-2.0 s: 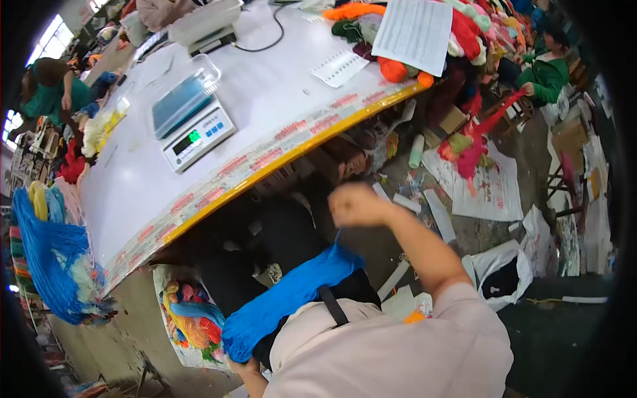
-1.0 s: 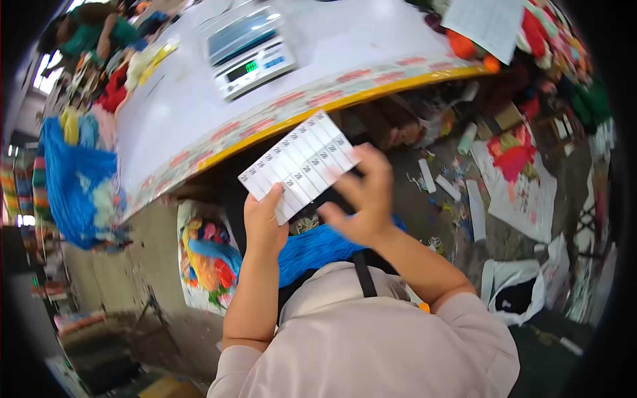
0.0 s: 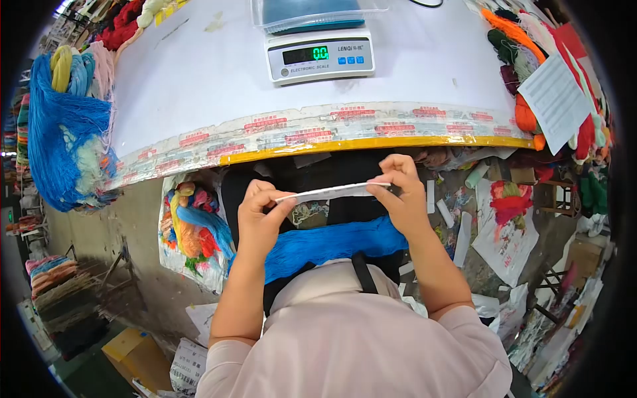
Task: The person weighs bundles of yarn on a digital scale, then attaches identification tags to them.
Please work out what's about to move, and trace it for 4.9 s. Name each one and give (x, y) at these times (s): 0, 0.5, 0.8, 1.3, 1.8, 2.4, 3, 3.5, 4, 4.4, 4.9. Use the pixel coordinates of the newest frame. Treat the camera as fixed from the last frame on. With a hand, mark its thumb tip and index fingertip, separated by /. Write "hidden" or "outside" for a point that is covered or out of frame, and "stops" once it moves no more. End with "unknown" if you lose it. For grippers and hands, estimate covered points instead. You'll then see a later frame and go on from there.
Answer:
white label sheet: (332, 191) (314, 168) (312, 165) (268, 179) (290, 176) (311, 209) (431, 221) (443, 235) (453, 215) stops
left hand: (292, 200)/(291, 194) (276, 161)/(275, 180) (274, 152)/(280, 170) (264, 148)/(284, 157) (257, 162)/(279, 163) (286, 213)/(290, 216) (389, 225)/(396, 223) (392, 226)/(393, 214) (403, 208)/(400, 201) (390, 202)/(387, 208) (395, 199)/(394, 197)
right hand: (371, 187)/(374, 179) (354, 151)/(351, 165) (354, 144)/(350, 162) (277, 183)/(266, 153) (338, 184)/(336, 145) (392, 181)/(398, 160) (416, 232)/(414, 227) (434, 246)/(436, 240) (445, 219)/(442, 218) (449, 211)/(444, 211) (451, 207)/(446, 207)

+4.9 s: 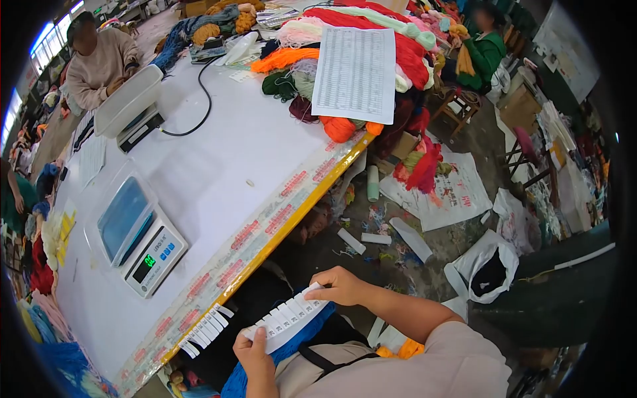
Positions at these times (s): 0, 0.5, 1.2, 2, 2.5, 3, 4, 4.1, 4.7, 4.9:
white label sheet: (287, 320) (283, 313) (258, 287) (250, 299) (277, 298) (322, 270) hidden hidden hidden hidden
large blue yarn hank: (286, 345) (286, 345) (286, 345) (286, 345) (286, 345) (286, 345) outside outside hidden hidden
left hand: (260, 327)/(261, 325) (253, 322)/(258, 318) (227, 297)/(241, 294) (245, 306)/(249, 298) (275, 323)/(282, 326) (272, 353)/(249, 332) outside unknown
right hand: (308, 297)/(308, 296) (301, 287)/(310, 286) (267, 253)/(268, 258) (249, 302)/(241, 275) (278, 271)/(274, 243) (332, 279)/(327, 268) outside outside unknown

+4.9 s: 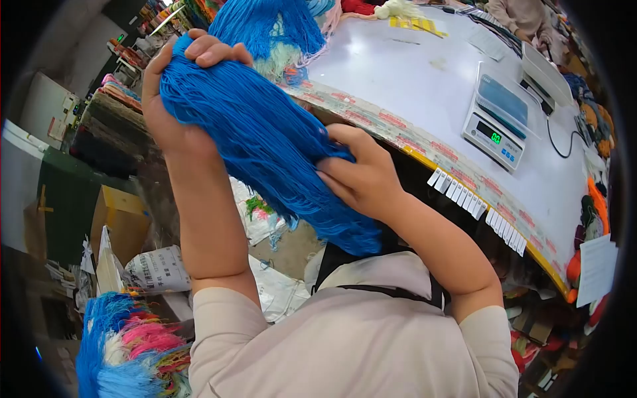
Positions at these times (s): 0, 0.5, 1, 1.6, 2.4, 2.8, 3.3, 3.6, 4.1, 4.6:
large blue yarn hank: (254, 134) (182, 117) (169, 93) (264, 120) (280, 137) (291, 137) (297, 131) (296, 135) (272, 164) (283, 174)
small blue yarn bundle: hidden hidden hidden hidden hidden hidden hidden (343, 127) (386, 93) (436, 68)
left hand: (168, 52)/(190, 35) (89, 50)/(96, 37) (155, 46)/(141, 37) (164, 77)/(200, 49) (238, 123)/(296, 89) (289, 140)/(306, 111) (314, 139)/(320, 126) (299, 139)/(315, 121) (232, 163)/(239, 160) (240, 168)/(243, 173)
right hand: (322, 174)/(323, 166) (349, 188)/(357, 191) (211, 109)/(247, 29) (248, 93)/(249, 72) (316, 125)/(312, 116) (323, 150)/(328, 145) (341, 128)/(340, 127) (333, 128)/(333, 128) (396, 52)/(395, 58) (460, 15)/(465, 18)

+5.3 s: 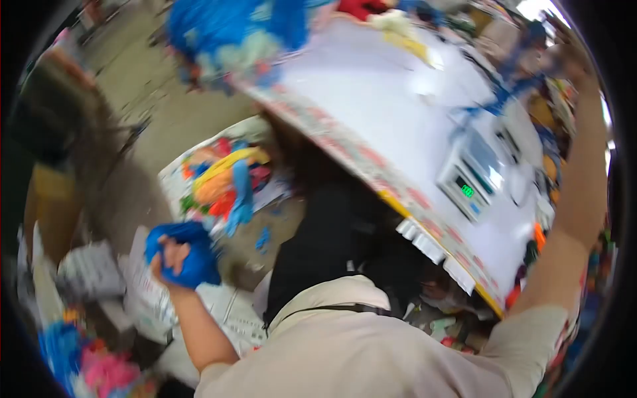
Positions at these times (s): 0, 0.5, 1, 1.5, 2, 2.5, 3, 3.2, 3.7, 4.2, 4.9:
large blue yarn hank: (187, 255) (244, 238) (310, 216) (304, 233) (307, 223) (334, 221) (310, 215) (287, 217) (276, 220) (264, 252) (332, 279)
small blue yarn bundle: (513, 85) (527, 112) (539, 143) (493, 169) (493, 169) (489, 166) (414, 151) (359, 171) (355, 176) (362, 167) (387, 246)

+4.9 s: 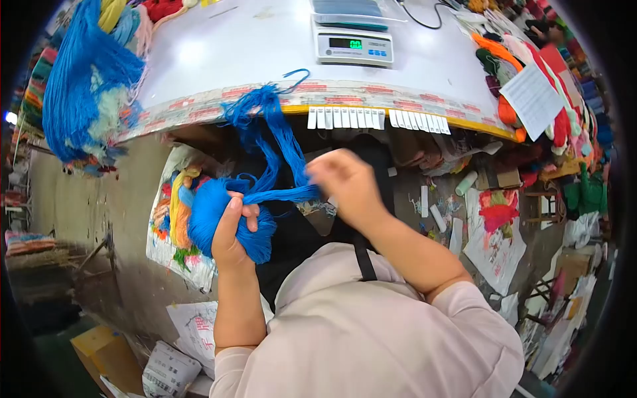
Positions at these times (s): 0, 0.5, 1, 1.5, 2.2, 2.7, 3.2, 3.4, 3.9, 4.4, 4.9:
large blue yarn hank: (227, 219) (231, 197) (217, 197) (201, 202) (194, 212) (183, 224) (169, 246) (159, 276) (169, 293) (186, 269) (147, 266)
small blue yarn bundle: (284, 149) (262, 139) (253, 127) (256, 124) (267, 138) (260, 133) (262, 155) (253, 195) (294, 200) (303, 204) (307, 204)
small white number tag: (381, 119) (384, 118) (259, 187) (256, 190) (249, 185) (241, 188) (246, 197) (241, 207) (278, 211) (314, 204) (318, 201)
left hand: (233, 201)/(238, 195) (242, 176)/(240, 170) (248, 183)/(247, 173) (230, 184)/(228, 176) (209, 200)/(222, 190) (199, 216)/(208, 211) (178, 235)/(190, 225) (133, 271)/(139, 249) (131, 283)/(131, 268) (154, 281)/(147, 249) (133, 280)/(124, 217)
right hand: (316, 170)/(313, 171) (388, 122)/(388, 128) (268, 172)/(271, 164) (238, 181)/(218, 147) (240, 199)/(229, 195) (215, 195)/(216, 184) (223, 216)/(211, 218) (228, 225)/(202, 200) (446, 151)/(440, 153) (335, 185)/(330, 176) (167, 253)/(159, 242)

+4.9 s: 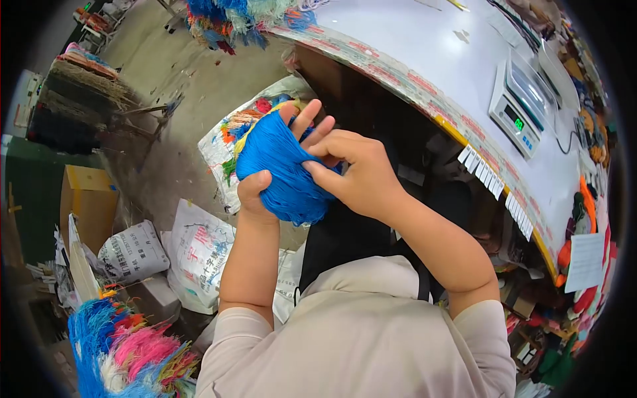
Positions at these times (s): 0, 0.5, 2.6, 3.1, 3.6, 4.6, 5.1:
large blue yarn hank: (282, 169) (249, 140) (256, 190) (229, 198) (203, 206) (179, 149) (266, 142)
small blue yarn bundle: hidden hidden (483, 27) (526, 45) (558, 64) (537, 98) (537, 98)
left hand: (268, 175)/(292, 101) (267, 151)/(270, 86) (195, 195)/(198, 200) unknown
right hand: (312, 172)/(312, 156) (296, 152)/(298, 145) unknown

